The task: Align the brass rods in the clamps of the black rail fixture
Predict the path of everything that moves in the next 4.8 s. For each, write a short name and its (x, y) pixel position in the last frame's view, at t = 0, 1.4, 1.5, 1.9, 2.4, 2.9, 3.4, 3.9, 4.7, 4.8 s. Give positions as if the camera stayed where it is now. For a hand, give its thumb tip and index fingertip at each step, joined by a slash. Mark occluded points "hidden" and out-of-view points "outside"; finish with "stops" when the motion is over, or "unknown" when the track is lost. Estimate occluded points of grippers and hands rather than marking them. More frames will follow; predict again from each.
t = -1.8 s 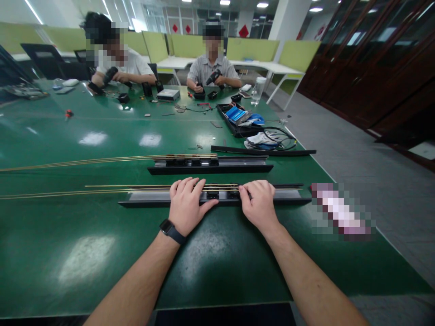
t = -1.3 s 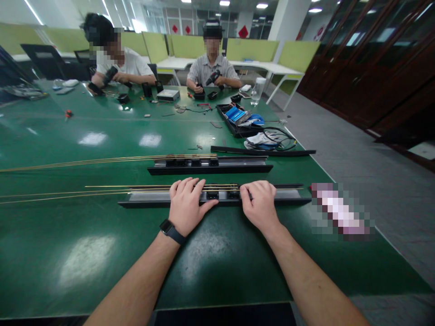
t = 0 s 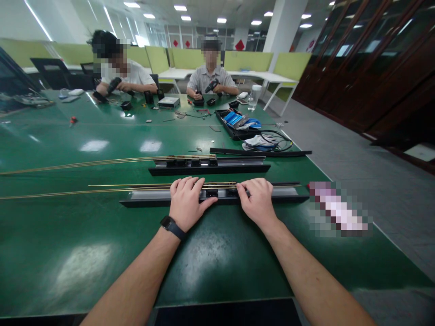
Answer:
right hand: (239, 185)/(239, 191) (240, 185)/(241, 192) (240, 185)/(242, 192) (240, 185)/(242, 192) (240, 185)/(242, 192) (240, 185)/(242, 193) (246, 184)/(249, 193) stops

